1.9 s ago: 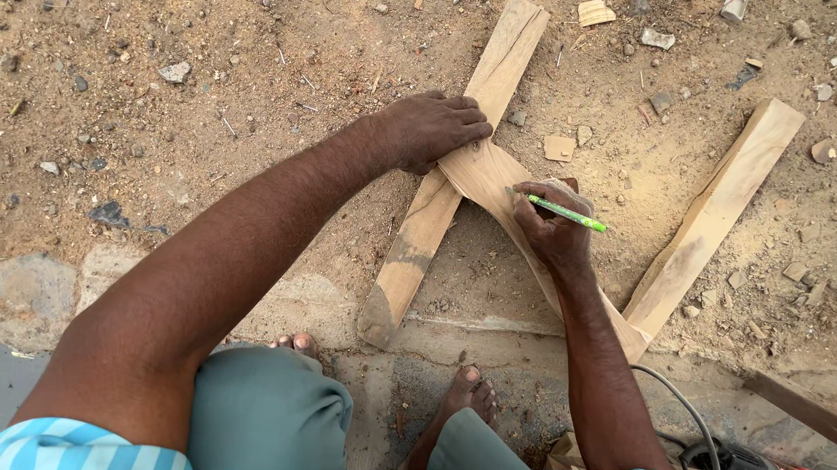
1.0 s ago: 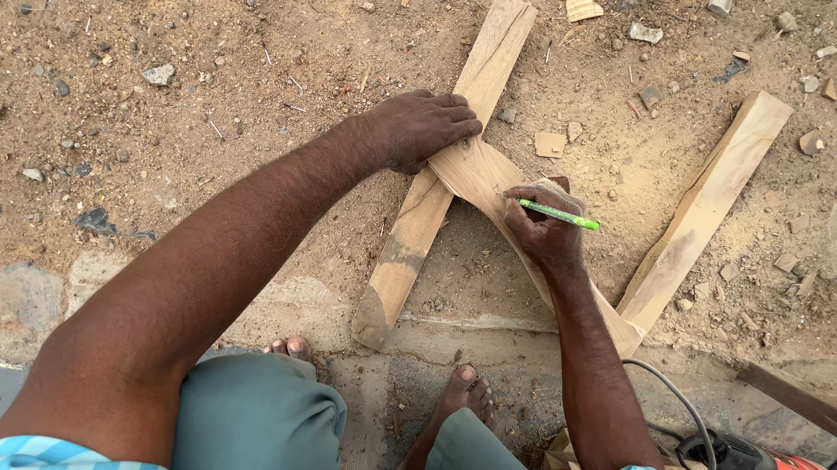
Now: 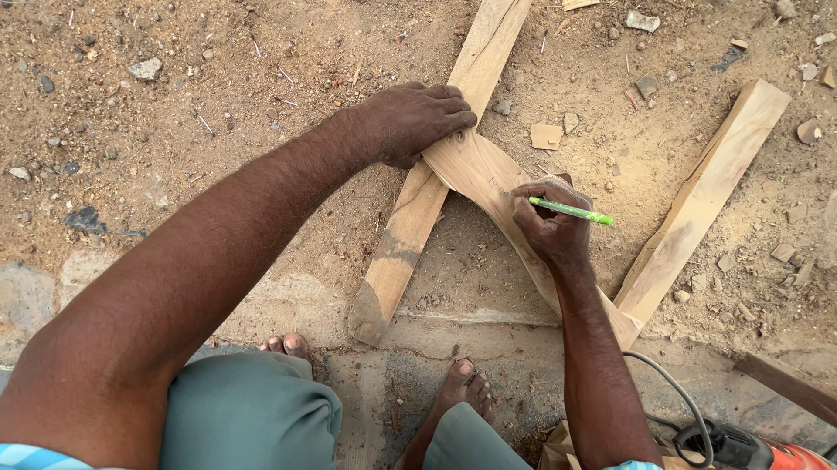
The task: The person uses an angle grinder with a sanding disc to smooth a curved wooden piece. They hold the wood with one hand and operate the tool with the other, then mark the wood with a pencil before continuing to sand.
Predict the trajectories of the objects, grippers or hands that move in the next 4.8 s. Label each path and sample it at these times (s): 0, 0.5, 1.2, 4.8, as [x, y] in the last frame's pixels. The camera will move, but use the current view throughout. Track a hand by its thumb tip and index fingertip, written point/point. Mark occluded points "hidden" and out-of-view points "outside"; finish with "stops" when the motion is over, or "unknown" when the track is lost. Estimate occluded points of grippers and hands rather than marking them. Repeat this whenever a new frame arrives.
green pen: [568, 210] [585, 268] [381, 246] hidden
pale curved wooden piece: [514, 218] [520, 211] [124, 252] outside
left hand: [417, 163]/[475, 117] [401, 152]/[474, 90] [82, 250]/[109, 233] [107, 340]/[64, 359]
right hand: [523, 202]/[517, 193] [537, 264]/[594, 217] [374, 233]/[336, 160] unknown

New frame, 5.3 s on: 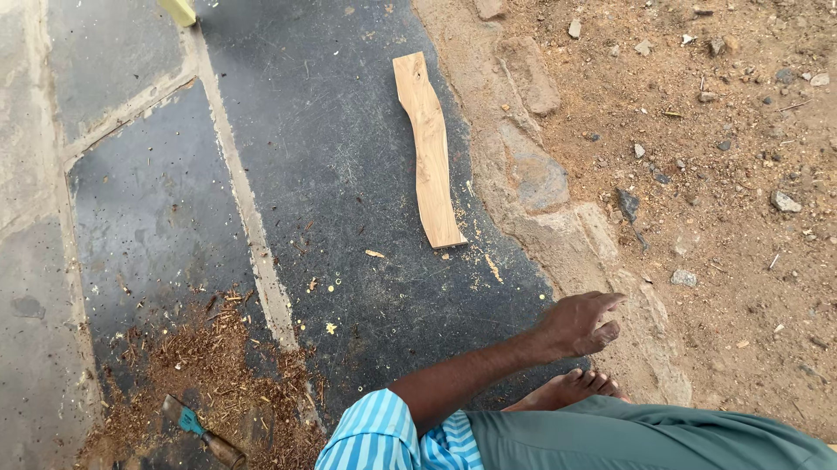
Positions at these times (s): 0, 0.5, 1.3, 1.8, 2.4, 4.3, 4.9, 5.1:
left hand: [622, 329]/[621, 294] outside outside outside outside outside outside outside

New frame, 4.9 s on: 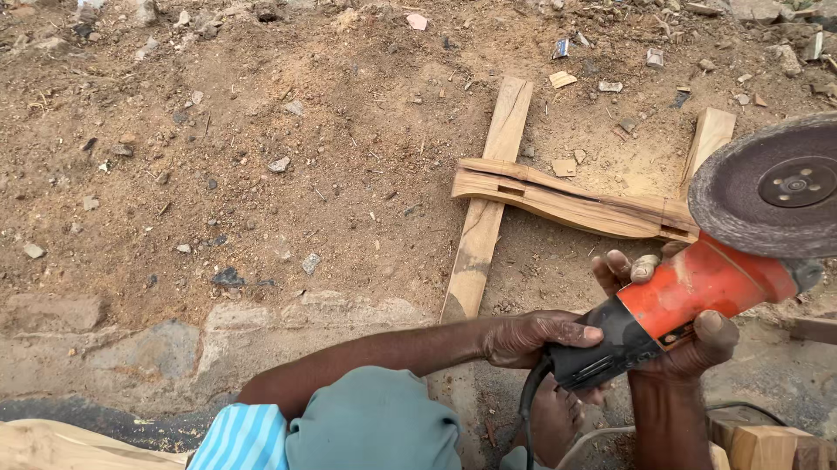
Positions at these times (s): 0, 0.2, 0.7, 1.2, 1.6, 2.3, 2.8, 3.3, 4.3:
dark-streaked curved wooden piece with slots: [575, 205] [575, 205] [575, 205] [575, 205] [576, 211] [578, 217] [578, 219] [575, 226] [578, 226]
orange angle grinder with blue sanding disc: [700, 285] [695, 280] [655, 251] [613, 281] [542, 251] [536, 249] [507, 241] [538, 255] [509, 262]
left hand: [594, 341]/[611, 355] [578, 352]/[573, 316] [548, 327]/[550, 344] [447, 231]/[425, 167] [469, 224]/[476, 157] [466, 232]/[471, 168] [455, 235]/[462, 174] [443, 240]/[447, 181] [448, 237]/[456, 179]
right hand: [700, 313]/[680, 257] [685, 298]/[697, 240] [622, 251]/[653, 226] [586, 292]/[604, 270] [521, 272]/[538, 247] [514, 266]/[535, 245] [486, 262]/[512, 237] [514, 272]/[542, 256] [484, 283]/[515, 257]

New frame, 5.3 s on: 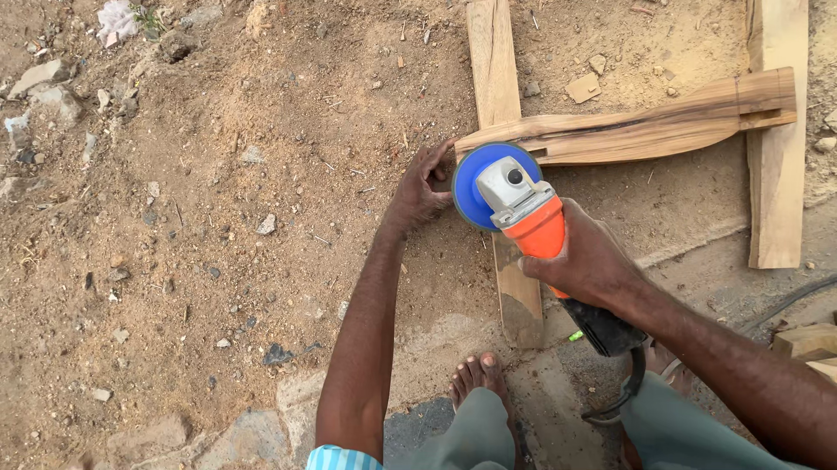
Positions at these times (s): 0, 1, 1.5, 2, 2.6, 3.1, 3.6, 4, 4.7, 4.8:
dark-streaked curved wooden piece with slots: [625, 136] [613, 142] [614, 142] [616, 139] [607, 145] [587, 152] [563, 157] [562, 157] [612, 126] [611, 127]
orange angle grinder with blue sanding disc: [539, 232] [543, 203] [603, 193] [612, 190] [558, 194] [619, 194] [690, 194] [789, 177] [573, 193] [564, 195]
left hand: [471, 197]/[457, 130] [466, 208]/[450, 142] [457, 209]/[442, 144] [460, 207]/[442, 144] [460, 206]/[441, 142] [452, 206]/[433, 150] [439, 212]/[412, 155] [440, 209]/[418, 150] [473, 189]/[458, 109] [475, 190]/[459, 111]
right hand: [524, 265]/[544, 215] [529, 235]/[557, 190] [583, 222]/[609, 188] [589, 219]/[613, 182] [546, 227]/[570, 186] [602, 223]/[629, 186] [665, 221]/[695, 187] [759, 199]/[774, 177] [556, 225]/[569, 178] [549, 226]/[565, 179]

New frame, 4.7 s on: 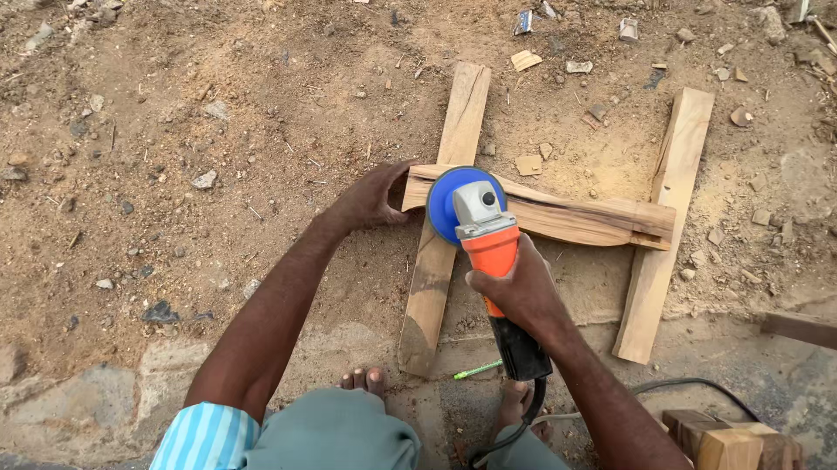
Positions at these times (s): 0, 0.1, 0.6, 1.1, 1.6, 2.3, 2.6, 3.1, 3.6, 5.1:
dark-streaked curved wooden piece with slots: [540, 213] [539, 213] [540, 205] [514, 216] [523, 216] [519, 220] [515, 221] [506, 223] [511, 221] [495, 227]
orange angle grinder with blue sanding disc: [493, 256] [485, 255] [545, 289] [611, 314] [653, 323] [564, 314] [619, 326] [701, 341] [543, 286] [569, 289]
left hand: [413, 226]/[422, 154] [414, 228]/[423, 155] [414, 225]/[422, 158] [394, 230]/[405, 170] [402, 231]/[403, 153] [418, 227]/[420, 169] [414, 227]/[417, 172] [409, 228]/[408, 176] [410, 230]/[408, 175] [400, 230]/[399, 176]
right hand: [470, 278]/[494, 243] [464, 278]/[490, 242] [519, 305]/[543, 278] [584, 323]/[604, 305] [624, 327]/[641, 310] [540, 325]/[565, 298] [593, 335]/[612, 316] [671, 341]/[687, 331] [527, 305]/[553, 277] [552, 309]/[579, 283]

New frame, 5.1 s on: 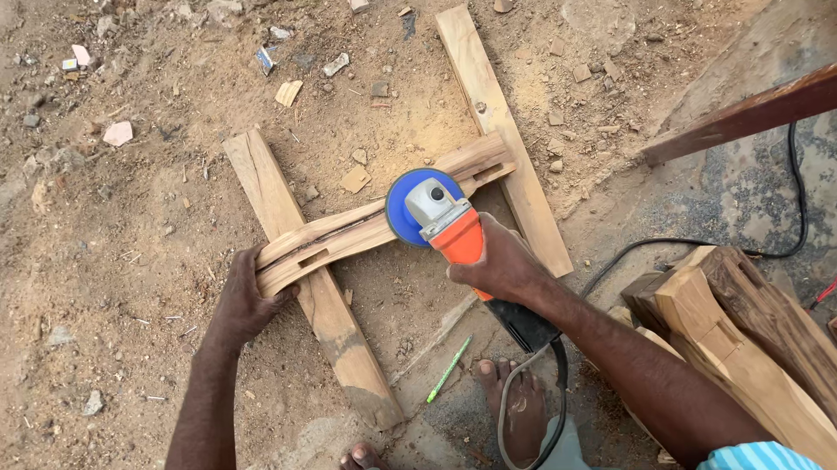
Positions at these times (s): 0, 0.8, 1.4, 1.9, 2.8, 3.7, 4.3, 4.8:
orange angle grinder with blue sanding disc: [460, 242] [574, 184] [464, 256] [564, 204] [491, 255] [442, 258] [546, 199] [652, 220]
left hand: [298, 292]/[264, 246] [298, 294]/[263, 248] [302, 290]/[266, 245] [305, 287]/[269, 243] [306, 282]/[271, 236] [300, 292]/[264, 245] [299, 294]/[262, 248] [270, 268]/[259, 265]
right hand: [454, 272]/[468, 228] [547, 206]/[557, 186] [454, 287]/[471, 245] [543, 224]/[554, 201] [476, 282]/[487, 241] [437, 290]/[452, 243] [528, 220]/[537, 194] [623, 232]/[631, 209]

